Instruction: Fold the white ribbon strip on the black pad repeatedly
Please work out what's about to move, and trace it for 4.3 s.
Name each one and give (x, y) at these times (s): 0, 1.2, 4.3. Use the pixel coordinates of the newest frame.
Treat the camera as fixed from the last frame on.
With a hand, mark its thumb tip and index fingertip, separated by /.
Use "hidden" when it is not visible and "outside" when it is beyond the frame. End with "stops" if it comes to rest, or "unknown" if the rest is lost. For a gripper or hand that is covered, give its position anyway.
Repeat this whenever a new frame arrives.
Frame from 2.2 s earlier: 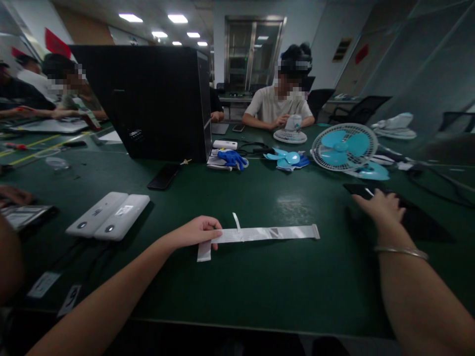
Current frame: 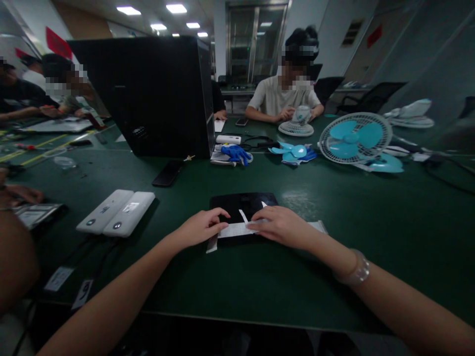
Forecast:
left hand: (228, 226)/(230, 221) (227, 228)/(224, 224) (216, 212)/(215, 224)

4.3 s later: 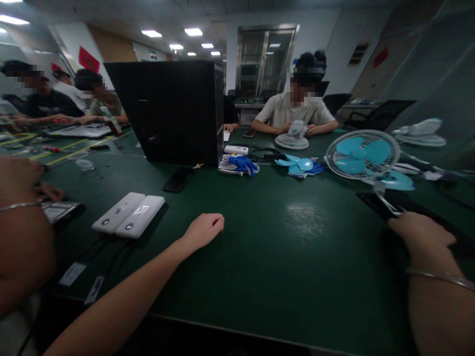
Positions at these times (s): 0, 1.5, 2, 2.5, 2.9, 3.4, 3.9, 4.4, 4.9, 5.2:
white ribbon strip: hidden (276, 237) (276, 244) (277, 252) (278, 263) (277, 260) (270, 239) (271, 228) (272, 235) (272, 234)
black pad: hidden (439, 229) (412, 220) (337, 214) (277, 209) (257, 221) stops
left hand: (222, 220)/(221, 231) (234, 231)/(233, 240) (234, 244)/(234, 244) (234, 249)/(238, 249) (235, 257)/(236, 257) (236, 250)/(237, 251) (235, 229)/(236, 232) (232, 223)/(234, 220) (231, 231)/(233, 231) (232, 232)/(233, 232)

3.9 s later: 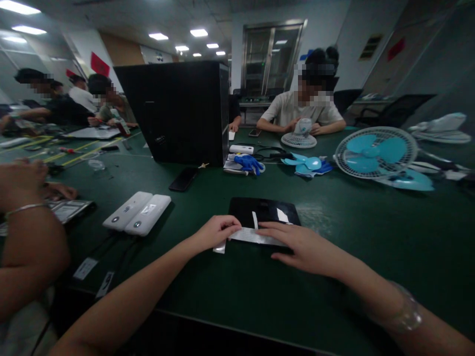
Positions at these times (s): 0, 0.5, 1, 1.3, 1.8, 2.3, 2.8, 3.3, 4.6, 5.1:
white ribbon strip: (276, 239) (277, 228) (278, 235) (278, 235) (278, 234) (278, 234) (277, 235) (280, 236) hidden hidden
black pad: (263, 218) (263, 218) (263, 218) (263, 218) (263, 218) (263, 218) (263, 218) (262, 219) hidden (427, 218)
left hand: (240, 228)/(241, 232) (237, 223)/(239, 219) (236, 230)/(238, 230) (237, 232)/(238, 231) (235, 228)/(236, 229) (235, 230)/(237, 223) (234, 223)/(235, 223) (230, 217)/(228, 221) stops
right hand: (278, 255)/(257, 232) (280, 236)/(261, 226) (277, 241)/(260, 233) (271, 243)/(259, 233) (270, 247)/(259, 235) (271, 248)/(264, 234) (272, 249)/(264, 225) (277, 251)/(267, 224) unknown

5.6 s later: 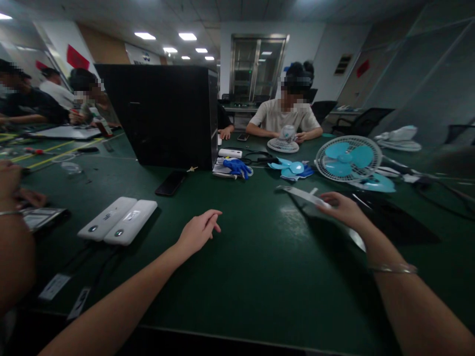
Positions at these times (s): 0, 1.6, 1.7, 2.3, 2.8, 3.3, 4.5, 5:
white ribbon strip: (325, 206) (271, 254) (271, 255) (268, 254) (264, 238) (267, 237) stops
black pad: (393, 220) hidden (318, 207) (253, 228) stops
left hand: (217, 216)/(222, 214) (230, 247)/(231, 251) (231, 249)/(231, 252) (233, 246)/(231, 248) (227, 227)/(231, 232) (229, 233)/(231, 229) (230, 237)/(232, 229) (231, 237)/(233, 231)

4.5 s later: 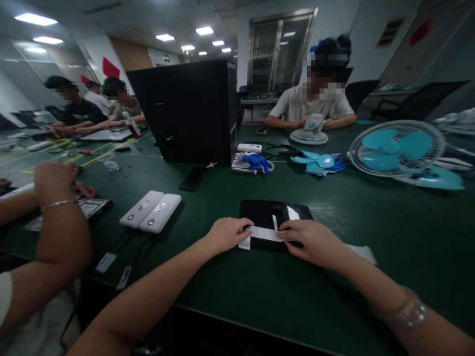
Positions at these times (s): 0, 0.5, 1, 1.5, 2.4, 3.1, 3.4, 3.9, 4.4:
left hand: (251, 232)/(253, 224) (252, 232)/(254, 226) (254, 255)/(254, 226) (252, 245)/(252, 226) (251, 249)/(253, 226) (249, 231)/(253, 225) (251, 240)/(254, 228) (252, 240)/(254, 228) (247, 225)/(251, 221)
right hand: (287, 241)/(274, 236) (289, 241)/(276, 236) (287, 241)/(275, 236) (286, 242)/(275, 236) (285, 244)/(275, 236) (286, 244)/(276, 235) (286, 244)/(275, 233) (285, 242)/(273, 238) (286, 251)/(274, 221)

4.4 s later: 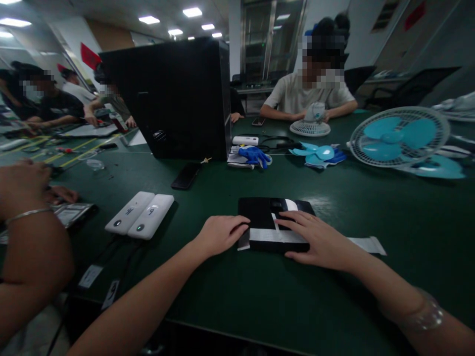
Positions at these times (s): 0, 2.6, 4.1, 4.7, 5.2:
white ribbon strip: (295, 237) (392, 180) (300, 258) (300, 264) (292, 246)
black pad: (277, 221) outside (373, 196) (267, 221) (268, 219)
left hand: (247, 227)/(251, 221) (241, 219)/(245, 219) (254, 248)/(254, 248) (254, 251)/(252, 249) (254, 240)/(250, 241)
right hand: (290, 254)/(276, 221) (395, 189)/(386, 180) (352, 201)/(355, 189) (276, 242)/(262, 209) (282, 256)/(268, 243)

